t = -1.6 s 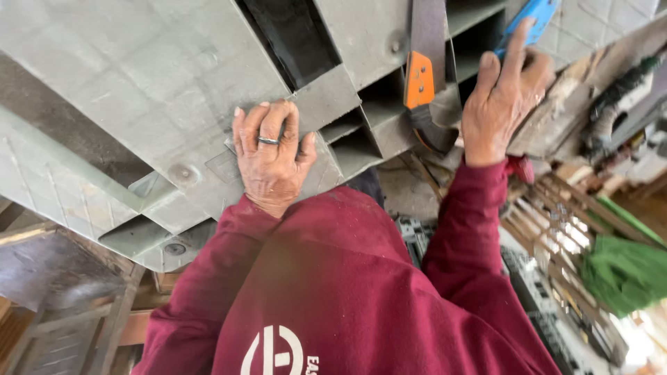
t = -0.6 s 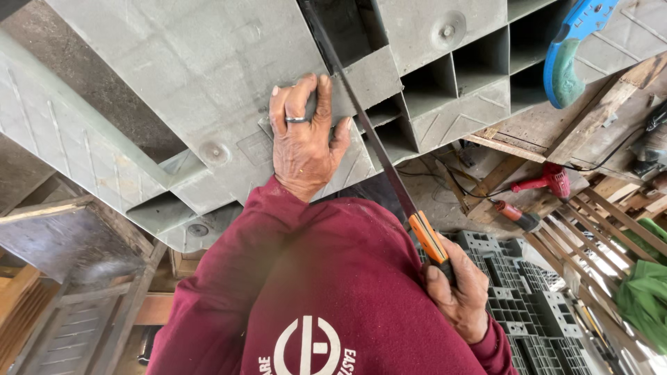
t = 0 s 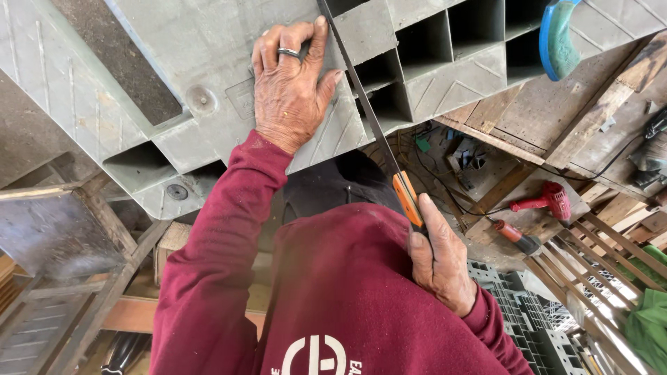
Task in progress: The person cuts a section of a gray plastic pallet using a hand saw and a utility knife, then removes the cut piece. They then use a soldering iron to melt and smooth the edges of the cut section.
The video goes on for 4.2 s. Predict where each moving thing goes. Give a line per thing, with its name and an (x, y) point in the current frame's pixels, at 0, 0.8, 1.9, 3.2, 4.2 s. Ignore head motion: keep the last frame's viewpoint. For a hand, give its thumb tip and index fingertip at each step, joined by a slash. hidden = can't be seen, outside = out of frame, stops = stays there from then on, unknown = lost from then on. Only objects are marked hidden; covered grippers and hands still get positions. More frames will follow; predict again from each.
orange-handled hand saw: (379, 135) (358, 98) (352, 25) (368, 101) (358, 77)
left hand: (337, 78)/(321, 19) (334, 70)/(318, 13) (339, 51)/outside (329, 54)/outside (334, 54)/outside
right hand: (408, 222)/(422, 182) (370, 148)/(376, 85) (374, 87)/(381, 29) (373, 158)/(388, 64) (390, 177)/(402, 129)

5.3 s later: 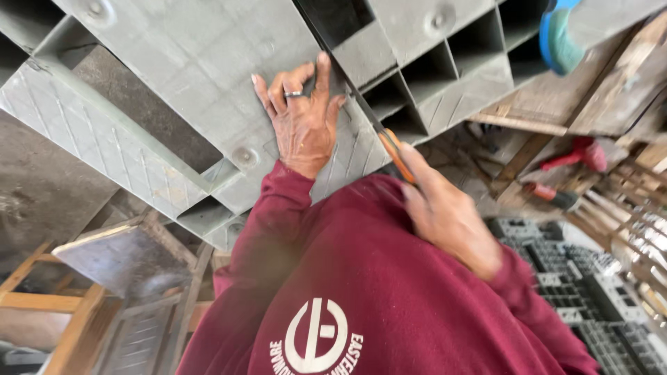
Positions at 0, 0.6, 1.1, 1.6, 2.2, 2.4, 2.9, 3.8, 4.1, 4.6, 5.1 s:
orange-handled hand saw: (365, 106) (353, 95) (349, 84) (356, 84) (375, 106) (408, 128) (488, 19) outside outside (636, 103) (636, 103)
blue-handled pointed saw: (560, 12) (560, 12) (560, 12) (560, 12) (560, 12) (560, 12) (560, 12) (560, 12) (560, 12) (560, 12) (578, 123)
rectangular gray plastic piece: (364, 55) (364, 55) (364, 55) (364, 55) (363, 70) (363, 76) (363, 92) (658, 147) outside (572, 115) (572, 115)
left hand: (340, 109)/(325, 67) (344, 104)/(324, 60) (343, 106)/(325, 59) (345, 104)/(326, 60) (340, 93)/(319, 49) (339, 95)/(303, 52) (338, 52)/(335, 27) (632, 121)/(629, 116) (650, 101)/(650, 92) outside (528, 161)/(543, 137)
right hand: (399, 188)/(402, 137) (402, 170)/(401, 128) (382, 148)/(379, 101) (398, 153)/(394, 111) (427, 171)/(420, 137) (466, 233)/(471, 197) (449, 114)/(474, 76) outside outside outside (535, 174)/(535, 160)

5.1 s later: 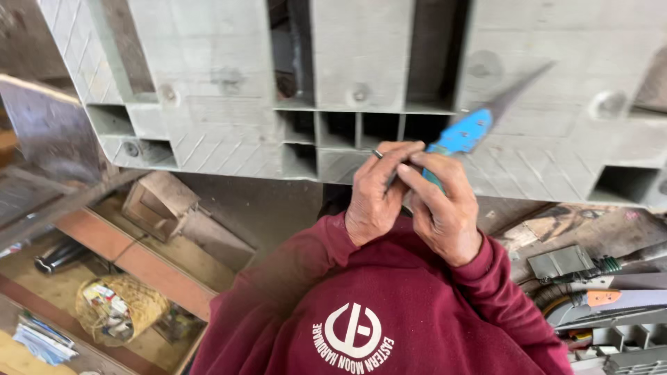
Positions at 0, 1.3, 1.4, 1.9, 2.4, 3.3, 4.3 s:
blue-handled pointed saw: (466, 132) (318, 58) stops
small squarish gray plastic piece: hidden hidden hidden hidden hidden (171, 16) (315, 94)
left hand: (407, 170)/(415, 143) (181, 53)/(202, 59) (182, 47)/(202, 55) (179, 30)/(189, 40) (190, 27)/(196, 36) (174, 30)/(166, 10) (302, 110)/(305, 94)
right hand: (415, 186)/(401, 167) (165, 64)/(142, 54) (173, 60)/(149, 54) (196, 65)/(169, 54) (185, 56)/(159, 41) (157, 17)/outside (342, 96)/(332, 81)

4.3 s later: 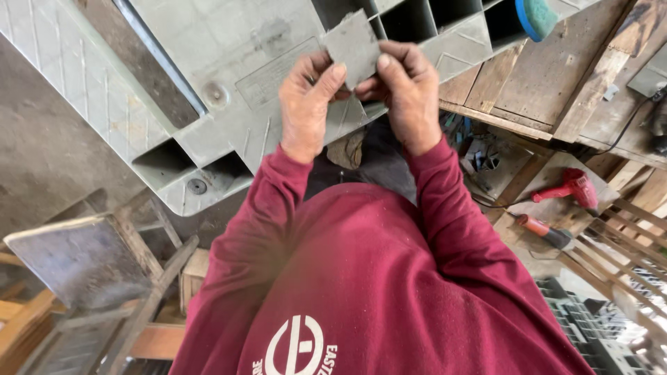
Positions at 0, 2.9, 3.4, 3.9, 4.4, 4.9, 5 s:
small squarish gray plastic piece: (351, 49) (368, 37) (361, 32) (362, 33) (362, 35) (373, 36) (373, 32)
left hand: (337, 63)/(339, 53) (342, 56)/(352, 31) (335, 55)/(343, 38) (337, 55)/(336, 43) (333, 56)/(334, 51) (346, 65)/(339, 49) (352, 61)/(347, 39)

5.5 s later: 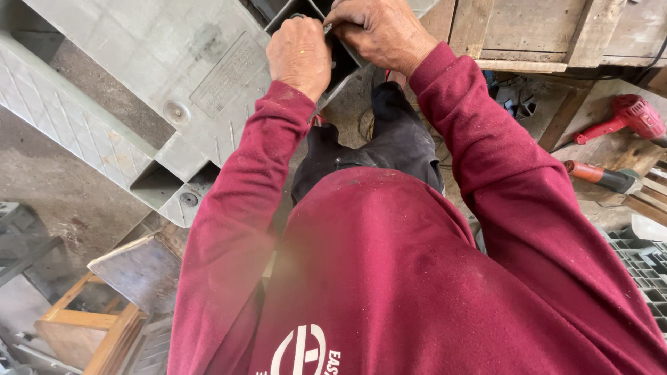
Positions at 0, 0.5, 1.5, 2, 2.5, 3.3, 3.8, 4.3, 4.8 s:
small squarish gray plastic piece: (329, 28) (329, 35) (334, 28) (337, 38) (399, 23) outside stops
left hand: (321, 43)/(315, 38) (330, 53)/(320, 47) (337, 40)/(323, 37) (334, 48)/(328, 39) (321, 21)/(314, 13) outside outside outside (601, 75)/(620, 47)
right hand: (340, 30)/(330, 24) (337, 39)/(334, 30) (354, 33)/(343, 22) (350, 36)/(339, 19) (368, 33)/(352, 16) outside outside outside (662, 119)/outside

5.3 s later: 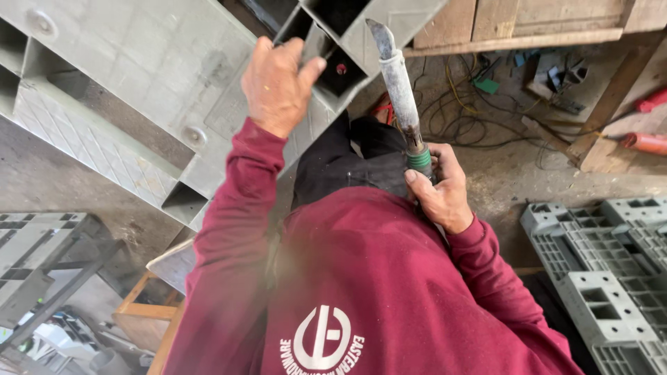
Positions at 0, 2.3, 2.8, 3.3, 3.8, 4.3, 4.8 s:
small squarish gray plastic piece: (314, 46) hidden hidden hidden outside outside outside
soldering iron with green handle: (407, 123) (406, 93) (415, 91) (412, 96) (415, 98) (412, 97) (418, 92)
right hand: (404, 165)/(414, 141) (398, 162)/(421, 123) (423, 159)/(432, 123) (409, 163)/(425, 121) (408, 162)/(426, 120) (405, 159)/(425, 118) (412, 153)/(431, 113)

